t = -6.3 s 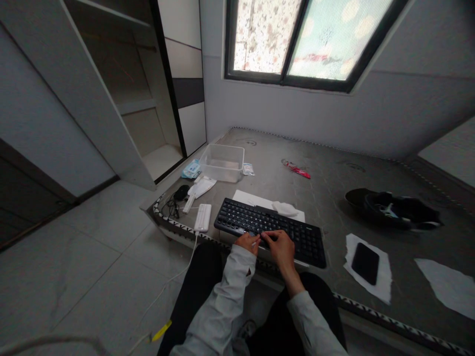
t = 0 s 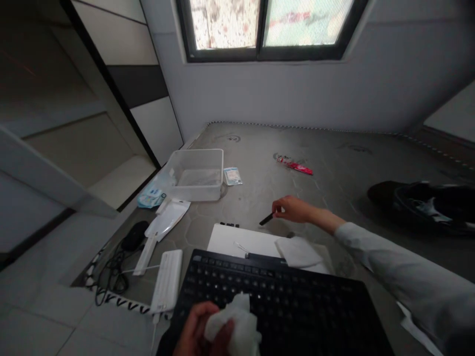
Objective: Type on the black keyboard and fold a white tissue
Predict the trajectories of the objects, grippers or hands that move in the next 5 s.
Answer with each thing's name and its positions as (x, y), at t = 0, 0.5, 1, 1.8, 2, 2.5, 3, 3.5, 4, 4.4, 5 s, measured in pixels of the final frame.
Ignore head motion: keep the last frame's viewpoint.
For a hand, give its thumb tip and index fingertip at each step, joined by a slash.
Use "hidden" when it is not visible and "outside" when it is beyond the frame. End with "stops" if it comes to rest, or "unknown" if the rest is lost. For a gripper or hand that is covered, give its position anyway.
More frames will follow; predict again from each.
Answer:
black spacebar keycap: (267, 219) (380, 355) hidden hidden hidden hidden hidden hidden hidden hidden hidden
right hand: (275, 215)/(274, 216) outside/(421, 333) unknown

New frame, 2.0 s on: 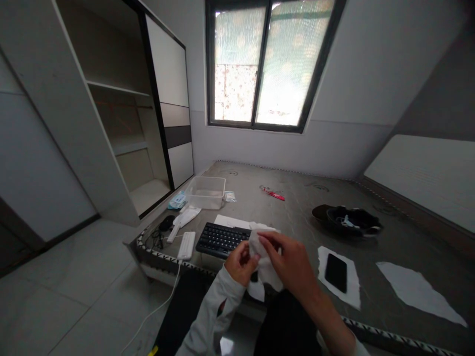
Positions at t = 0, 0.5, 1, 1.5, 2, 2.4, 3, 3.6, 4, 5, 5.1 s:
black spacebar keycap: (255, 275) hidden hidden hidden (257, 252) hidden hidden (251, 265) hidden hidden hidden
left hand: (259, 256)/(260, 246) (258, 254)/(262, 258) (260, 257)/(263, 247) (259, 254)/(257, 248) (249, 248)/(248, 251) (252, 253)/(257, 257) (256, 254)/(257, 249) (243, 244)/(248, 257) (254, 258)/(257, 256) (260, 261)/(263, 251) (262, 265)/(262, 253)
right hand: (264, 238)/(259, 234) (266, 241)/(259, 248) (266, 243)/(265, 246) (269, 241)/(265, 235) (274, 239)/(269, 236) (274, 240)/(270, 237) (263, 246)/(264, 247) (267, 243)/(263, 244) (268, 241)/(265, 242) (269, 245)/(268, 245) (264, 249)/(268, 248)

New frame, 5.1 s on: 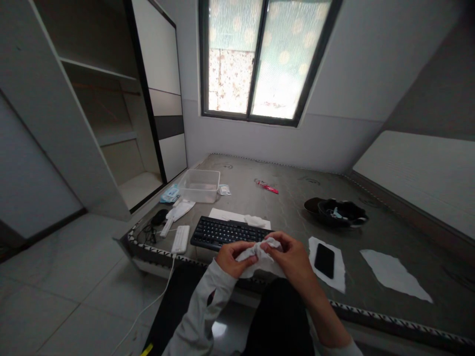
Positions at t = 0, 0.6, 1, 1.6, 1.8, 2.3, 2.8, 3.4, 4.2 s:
left hand: (258, 258)/(258, 246) (251, 247)/(253, 249) (251, 250)/(250, 248) (252, 250)/(246, 254) (244, 241)/(247, 248) (246, 251)/(249, 251) (247, 247)/(247, 245) (247, 244)/(244, 250) (260, 256)/(267, 247)
right hand: (261, 243)/(264, 242) (264, 241)/(263, 236) (264, 238)/(258, 236) (257, 248)/(260, 256) (263, 241)/(260, 251) (266, 241)/(262, 240) (261, 242)/(262, 241) (271, 234)/(260, 232) (260, 241)/(267, 238)

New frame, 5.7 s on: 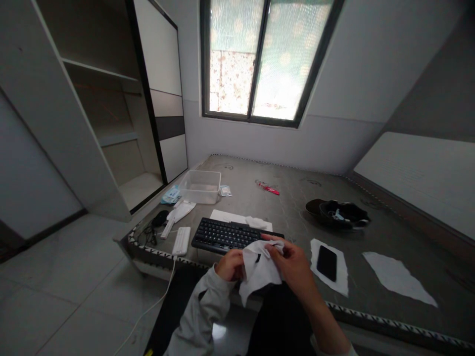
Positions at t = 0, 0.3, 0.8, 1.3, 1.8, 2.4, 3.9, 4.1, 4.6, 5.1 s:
white wet wipe: (260, 268) (261, 267) (268, 265) (267, 255) (258, 259) (272, 274) hidden hidden hidden hidden
black spacebar keycap: (258, 258) (260, 256) (262, 259) (264, 243) (250, 245) (269, 259) (224, 248) stops
left hand: (253, 261)/(256, 262) (257, 257)/(261, 264) (253, 249)/(251, 253) (242, 245)/(251, 244) (258, 254)/(255, 244) (256, 262)/(265, 245) (218, 241)/(215, 240) stops
right hand: (265, 245)/(261, 238) (268, 244)/(264, 242) (274, 241)/(272, 236) (280, 238)/(281, 238) (274, 245)/(265, 244) (282, 263)/(278, 257) (237, 255)/(236, 249) (235, 254)/(236, 248) (235, 251)/(234, 247) (234, 251)/(234, 247)

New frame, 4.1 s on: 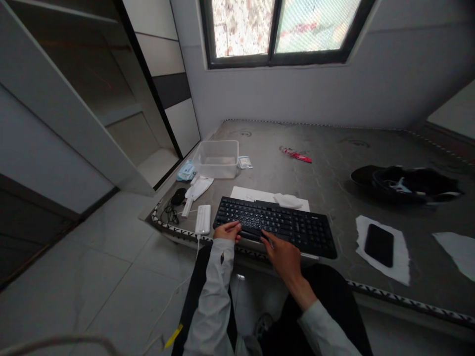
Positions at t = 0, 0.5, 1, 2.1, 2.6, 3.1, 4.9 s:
white wet wipe: hidden hidden hidden hidden (293, 253) (265, 257) (273, 228)
folded white tissue: (289, 201) (289, 201) (289, 201) (289, 201) (289, 201) (289, 201) (300, 194)
left hand: (242, 224)/(239, 222) (241, 224)/(239, 222) (239, 226)/(236, 223) (238, 226)/(237, 226) (238, 227)/(235, 228) (263, 236)/(261, 231) (277, 287)/(273, 272)
right hand: (265, 240)/(264, 232) (263, 236)/(262, 230) (262, 236)/(261, 231) (262, 235)/(261, 238) (264, 243)/(257, 233) (280, 241)/(277, 237) (311, 201)/(305, 203)

